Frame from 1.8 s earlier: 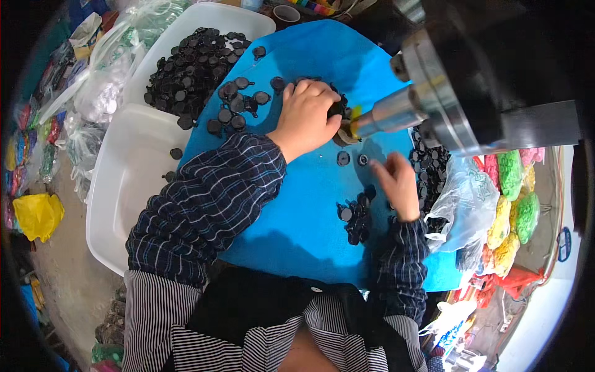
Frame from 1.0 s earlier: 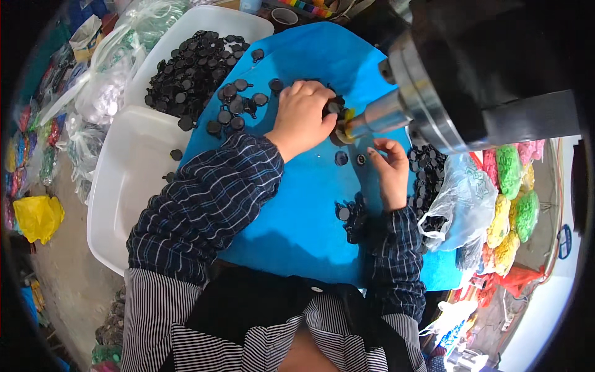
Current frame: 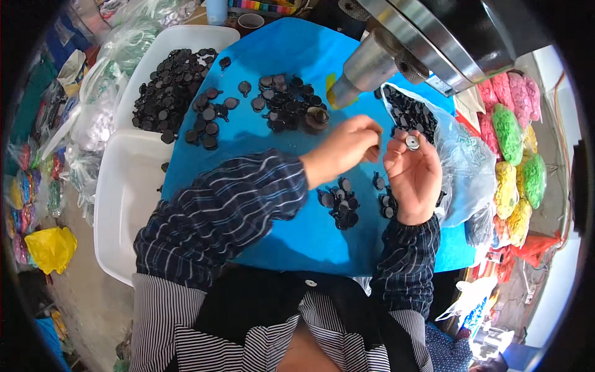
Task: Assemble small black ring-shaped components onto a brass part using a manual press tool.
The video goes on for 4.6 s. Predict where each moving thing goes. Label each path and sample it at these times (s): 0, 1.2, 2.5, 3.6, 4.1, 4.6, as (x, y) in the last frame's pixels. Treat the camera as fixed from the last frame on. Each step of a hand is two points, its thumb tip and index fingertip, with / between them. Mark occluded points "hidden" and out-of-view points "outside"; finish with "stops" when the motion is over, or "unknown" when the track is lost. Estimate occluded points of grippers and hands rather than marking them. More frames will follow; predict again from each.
black cap with silver insert: (412, 142) (381, 140) hidden hidden hidden hidden
heap of black caps: hidden hidden (411, 204) (411, 204) (409, 206) (370, 154)
left hand: (379, 136)/(382, 137) (330, 175)/(336, 159) (317, 174)/(319, 167) (318, 173)/(319, 165) (316, 170)/(318, 164) (335, 208)/(344, 181)
right hand: (425, 136)/(416, 138) (398, 128)/(389, 129) (419, 90)/(427, 90) (488, 169)/(485, 165) (392, 225)/(424, 218) (350, 177)/(375, 158)

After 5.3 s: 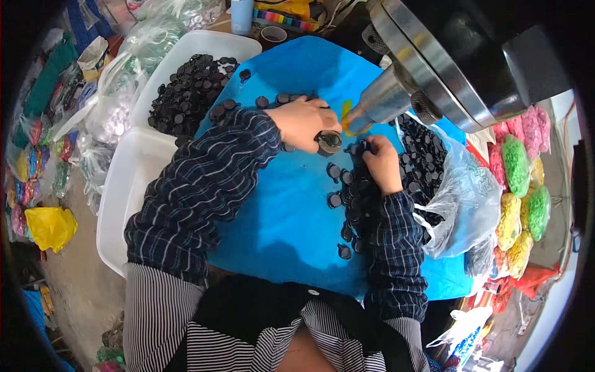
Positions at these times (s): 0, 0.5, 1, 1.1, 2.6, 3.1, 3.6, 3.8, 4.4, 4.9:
black tabbed cap: (366, 146) (377, 142) (334, 139) (336, 139) hidden hidden hidden hidden hidden hidden
black tabbed cap: hidden hidden hidden hidden hidden (355, 170) (338, 140) (335, 137) (325, 128) hidden
black tabbed cap: hidden hidden hidden hidden hidden hidden hidden (363, 159) (342, 143) (337, 141)
left hand: (313, 147)/(336, 130) (289, 122)/(294, 106) (313, 130)/(311, 116) (313, 128)/(311, 114) (316, 130)/(315, 118) (316, 129)/(314, 117) (327, 139)/(324, 126) (312, 126)/(310, 115) (327, 137)/(325, 123) (315, 129)/(311, 117)
right hand: (367, 151)/(368, 137) (368, 145)/(376, 137) (336, 148)/(341, 132) (337, 149)/(341, 133) (340, 173)/(350, 163) (347, 173)/(354, 158) (338, 147)/(351, 133) (351, 166)/(356, 147) (348, 151)/(357, 135) (367, 176)/(365, 157)

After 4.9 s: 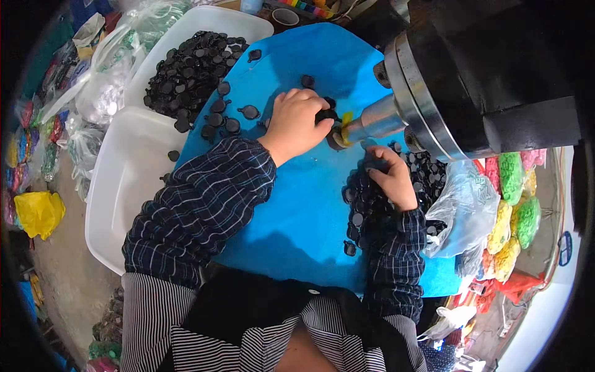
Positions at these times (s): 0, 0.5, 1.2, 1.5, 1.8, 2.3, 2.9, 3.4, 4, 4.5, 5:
black tabbed cap: (377, 164) (365, 156) (344, 131) (339, 124) (334, 118) hidden hidden hidden hidden hidden hidden
black tabbed cap: hidden hidden hidden (371, 154) (347, 133) (346, 133) (345, 132) hidden hidden hidden hidden
black tabbed cap: hidden hidden hidden hidden hidden (369, 166) (371, 152) (355, 137) (331, 117) hidden hidden
black tabbed cap: hidden hidden hidden hidden hidden hidden hidden (339, 175) (355, 135) stops
left hand: (327, 121)/(324, 108) (337, 132)/(340, 115) (326, 120)/(325, 105) (328, 125)/(329, 109) (337, 126)/(334, 112) (327, 121)/(327, 106) (342, 134)/(345, 119) (330, 121)/(329, 106) stops
right hand: (372, 172)/(372, 154) (358, 163)/(366, 148) (384, 163)/(382, 141) (369, 164)/(373, 150) (347, 139)/(361, 125) (366, 171)/(372, 156) (367, 161)/(374, 148) (337, 180)/(342, 170) (356, 139)/(365, 125) (361, 133)/(364, 120) (370, 135)/(371, 132)

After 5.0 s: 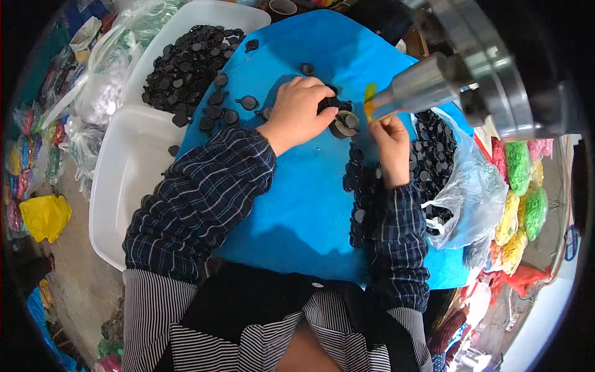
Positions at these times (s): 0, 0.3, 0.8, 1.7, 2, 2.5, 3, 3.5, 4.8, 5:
black tabbed cap: (351, 121) (342, 113) (328, 101) hidden hidden hidden hidden hidden hidden hidden
black tabbed cap: hidden (358, 147) (349, 120) hidden hidden hidden hidden hidden hidden hidden
black tabbed cap: hidden hidden hidden (373, 146) (368, 148) (353, 130) (335, 109) hidden hidden hidden
black tabbed cap: hidden hidden hidden hidden hidden (368, 144) (354, 126) hidden hidden hidden
right hand: (371, 122)/(372, 119) (354, 151)/(366, 141) (362, 139)/(367, 128) (360, 144)/(367, 132) (372, 148)/(377, 142) (368, 145)/(373, 128) (359, 131)/(369, 125) (352, 159)/(366, 142) (359, 144)/(367, 129) (361, 169)/(367, 159)

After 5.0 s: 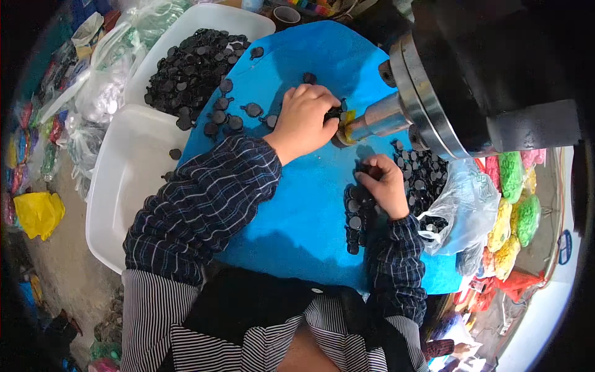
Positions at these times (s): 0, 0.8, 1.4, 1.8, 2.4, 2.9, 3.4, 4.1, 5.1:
black tabbed cap: (370, 171) (347, 129) (337, 112) hidden hidden hidden hidden hidden hidden
black tabbed cap: hidden (361, 164) (352, 131) (343, 124) (329, 113) hidden hidden hidden hidden
black tabbed cap: hidden hidden hidden (389, 149) (351, 131) (336, 126) hidden hidden hidden
black tabbed cap: hidden hidden hidden hidden hidden hidden (371, 172) (352, 131) hidden
left hand: (332, 121)/(334, 104) (331, 118)/(330, 104) (337, 123)/(335, 109) (329, 118)/(331, 101) (332, 120)/(330, 105) (338, 131)/(340, 115) (330, 118)/(328, 102) (332, 119)/(332, 104) (343, 137)/(346, 121)
right hand: (360, 178)/(367, 168) (357, 168)/(368, 157) (351, 139)/(366, 122) (387, 157)/(391, 151) (354, 143)/(365, 129) (374, 149)/(377, 145) (367, 181)/(374, 163) (371, 140)/(374, 133) (366, 149)/(378, 141)

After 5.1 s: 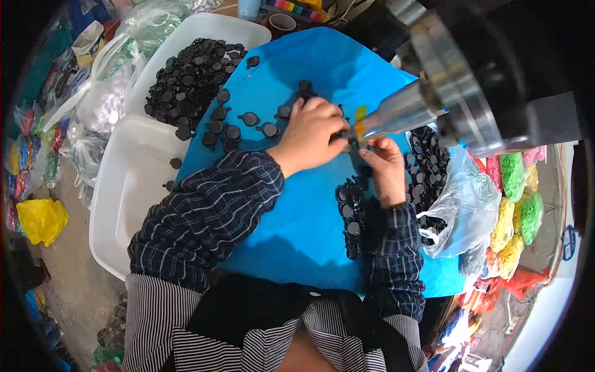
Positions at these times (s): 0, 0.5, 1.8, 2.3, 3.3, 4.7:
black tabbed cap: hidden hidden hidden hidden (364, 181) (350, 139)
left hand: (340, 142)/(342, 126) (330, 129)/(331, 113) (327, 125)/(326, 109) (336, 130)/(335, 115) (327, 123)/(326, 107) (335, 129)/(334, 113)
right hand: (363, 153)/(374, 144) (367, 179)/(372, 160) (357, 185)/(367, 152) (349, 144)/(374, 122) (352, 185)/(368, 160) (350, 148)/(366, 135)

